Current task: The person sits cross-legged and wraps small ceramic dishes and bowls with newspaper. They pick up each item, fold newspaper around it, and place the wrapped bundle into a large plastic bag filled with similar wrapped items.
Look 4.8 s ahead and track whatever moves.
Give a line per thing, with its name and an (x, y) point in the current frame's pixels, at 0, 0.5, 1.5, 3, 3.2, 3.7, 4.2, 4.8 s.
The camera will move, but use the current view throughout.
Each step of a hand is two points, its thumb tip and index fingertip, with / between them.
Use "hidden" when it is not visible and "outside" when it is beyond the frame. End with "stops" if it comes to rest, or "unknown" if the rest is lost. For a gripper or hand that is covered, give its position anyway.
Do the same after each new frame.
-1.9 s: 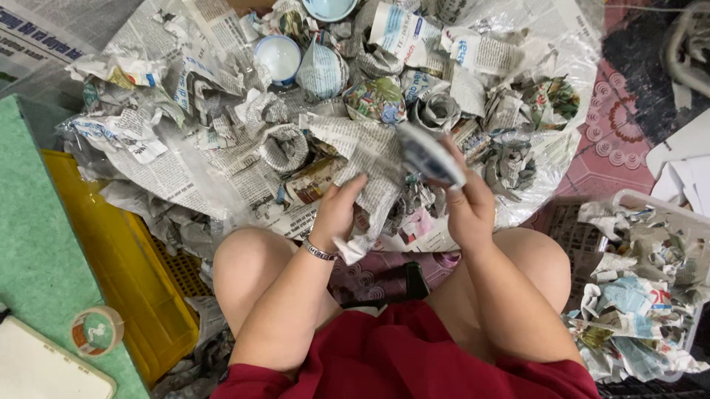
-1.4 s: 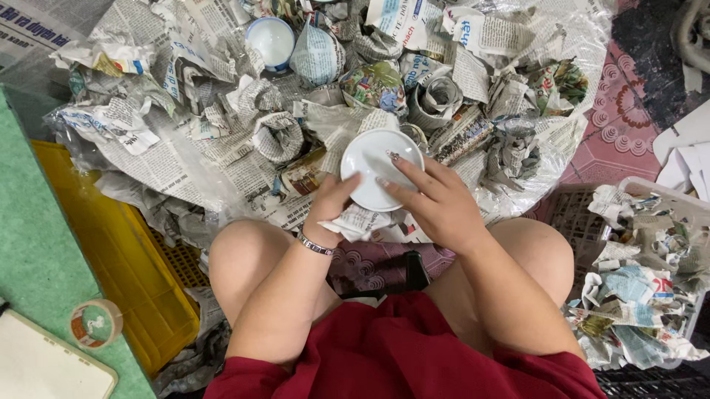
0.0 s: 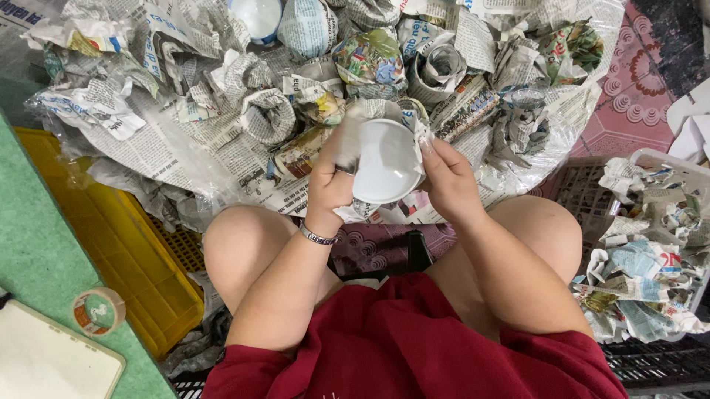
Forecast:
blue and white ceramic dish: (385, 162) (381, 183) (343, 137) (340, 115) (337, 110) (347, 114) (351, 112) (350, 118)
newspaper sheet with blue headline: (372, 120) (384, 157) (345, 121) (341, 105) (338, 102) (347, 105) (352, 101) (351, 108)
crumpled newspaper sheet with photo: (505, 11) (505, 11) (505, 11) (505, 11) (505, 11) outside outside (534, 5)
left hand: (363, 156)/(355, 126) (362, 168)/(376, 145) (328, 126)/(321, 111) (322, 111)/(317, 96) (318, 108)/(315, 91) (329, 111)/(327, 94) (333, 111)/(332, 94) (336, 115)/(334, 98)
right hand: (427, 150)/(412, 140) (407, 162)/(397, 136) (425, 5)/outside (475, 10)/outside (487, 21)/outside (475, 48)/(486, 5) outside (529, 48)/outside

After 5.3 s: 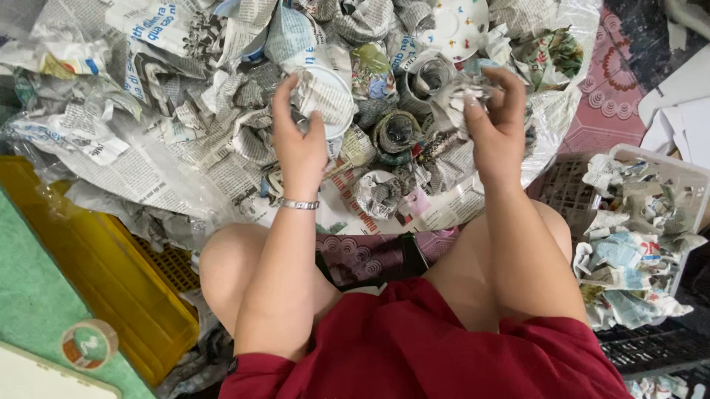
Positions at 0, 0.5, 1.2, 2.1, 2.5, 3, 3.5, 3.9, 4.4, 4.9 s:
newspaper sheet with blue headline: (322, 94) (300, 97) (260, 92) stops
crumpled newspaper sheet with photo: (464, 103) (415, 101) (380, 143) (395, 137) (393, 123) (417, 117) (422, 124) (394, 128) (341, 142) (389, 142)
left hand: (314, 116)/(295, 80) (345, 140)/(329, 111) (371, 184)/(380, 132) (408, 191)/(373, 134) (336, 156)/(339, 135) (378, 162)/(383, 144) (365, 152)/(329, 107) (339, 160)/(323, 144) (365, 184)/(351, 179) (358, 181)/(353, 179)
right hand: (468, 105)/(487, 79) (426, 132)/(448, 114) (413, 148)/(407, 119) (410, 163)/(405, 160) (458, 119)/(455, 125) (467, 109)/(458, 103) (499, 98)/(488, 102) (450, 170)/(451, 161) (379, 214)/(388, 129) (484, 121)/(467, 121)

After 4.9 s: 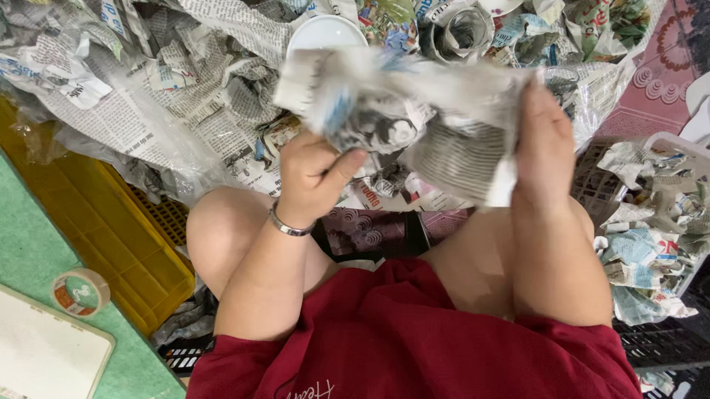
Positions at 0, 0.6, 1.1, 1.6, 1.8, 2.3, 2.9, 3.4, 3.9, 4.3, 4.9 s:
blue and white ceramic dish: (326, 39) (326, 39) (326, 39) (287, 30) (209, 56) (385, 96) (378, 99) (384, 105) (410, 108) (401, 112) (387, 119)
crumpled newspaper sheet with photo: (410, 116) (433, 131) (443, 121) (419, 108) (393, 115) (438, 115) (410, 86) (424, 101) (430, 95) (396, 110) (417, 148)
left hand: (365, 153)/(360, 149) (314, 114)/(301, 125) (341, 107)/(318, 40) (307, 69)/(301, 43) (250, 115)/(231, 70) (374, 123)/(399, 100) (387, 139)/(398, 123) (394, 152)/(406, 132) (368, 135)/(359, 76) (380, 132)/(384, 119) (378, 140)/(382, 133)
right hand: (521, 96)/(501, 94) (523, 89)/(528, 50) (536, 79)/(540, 72) (520, 66)/(517, 78) (485, 74)/(489, 86) (527, 53)/(508, 65) (440, 97)/(450, 85) (437, 106)/(437, 91) (461, 87)/(461, 67) (418, 109)/(419, 95) (463, 138)/(457, 118)

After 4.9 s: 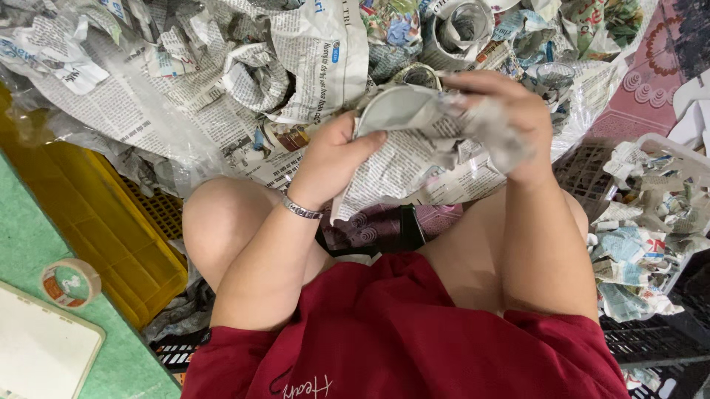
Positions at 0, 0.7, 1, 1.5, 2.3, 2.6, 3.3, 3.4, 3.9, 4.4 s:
blue and white ceramic dish: (396, 113) (385, 104) (383, 111) (424, 81) (404, 109) (400, 111) (380, 112) (384, 114) hidden hidden
crumpled newspaper sheet with photo: (422, 144) (396, 130) (403, 133) (418, 118) (400, 129) (401, 129) (393, 125) (397, 128) (436, 122) (403, 108)
left hand: (382, 136)/(386, 129) (364, 120)/(363, 107) (371, 126)/(367, 100) (351, 144)/(348, 123) (311, 96)/(335, 76) (376, 130)/(387, 86) (380, 113)/(372, 108) (386, 120)/(377, 107) (392, 165)/(387, 87) (386, 136)/(372, 82)
right hand: (469, 135)/(463, 115) (440, 116)/(436, 60) (419, 137)/(420, 84) (456, 91)/(458, 66) (435, 114)/(438, 88) (425, 121)/(427, 96) (380, 154)/(411, 73) (390, 147)/(409, 88) (444, 110)/(438, 94) (410, 117)/(411, 103)

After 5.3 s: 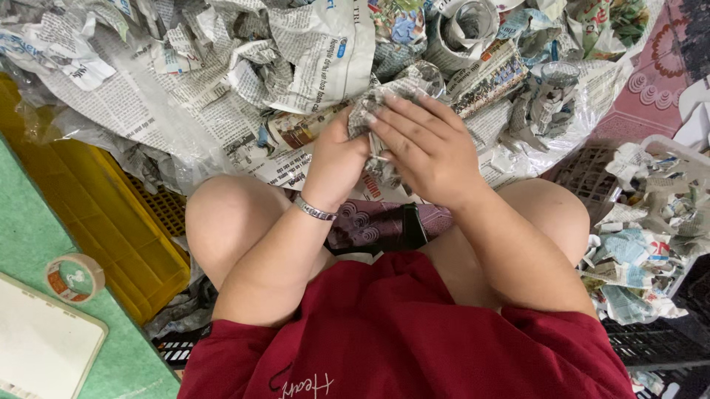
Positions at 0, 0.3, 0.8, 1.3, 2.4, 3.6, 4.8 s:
crumpled newspaper sheet with photo: (388, 116) (384, 117) (386, 132) (434, 121) (426, 123) (434, 133) (430, 137)
left hand: (367, 135)/(372, 106) (368, 127)/(374, 106) (339, 120)/(371, 131) (381, 147)/(366, 94) (433, 182)/(425, 105) (425, 183)/(442, 131) (432, 190)/(420, 116)
right hand: (380, 152)/(371, 122) (380, 148)/(371, 115) (403, 149)/(380, 117) (444, 142)/(442, 115) (462, 99)/(431, 83) (474, 100)/(430, 101) (458, 115)/(430, 109)

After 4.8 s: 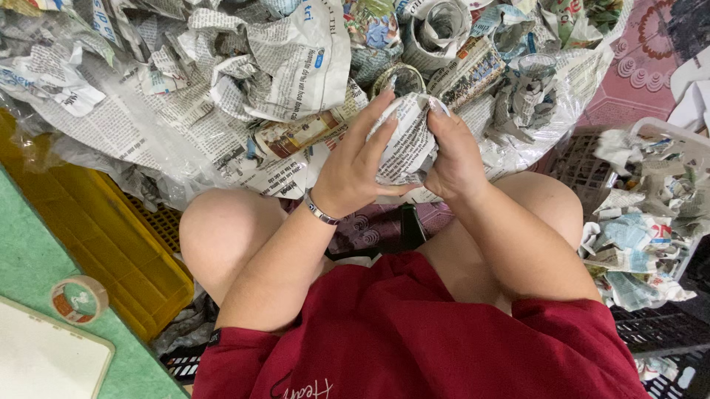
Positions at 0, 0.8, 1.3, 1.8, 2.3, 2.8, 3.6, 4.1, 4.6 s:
newspaper sheet with blue headline: (301, 64) (301, 64) (301, 64) (301, 64) (301, 64) (266, 41) (394, 111) (397, 113) (298, 53)
crumpled newspaper sheet with photo: (404, 137) (673, 36) (633, 10) (616, 12) (602, 11) stops
left hand: (418, 189)/(395, 118) (402, 173)/(394, 125) (395, 164)/(398, 132) (401, 164)/(413, 137) (386, 146)/(375, 98) (288, 96)/(283, 71) (303, 102)/(328, 98) (377, 144)/(364, 109) (330, 107)/(276, 56)
right hand: (437, 113)/(411, 110) outside/(698, 9) outside/(663, 4) outside (585, 11)/outside (475, 85)/(501, 22) (459, 100)/(454, 96) (414, 156)/(411, 136) (462, 77)/(459, 62)

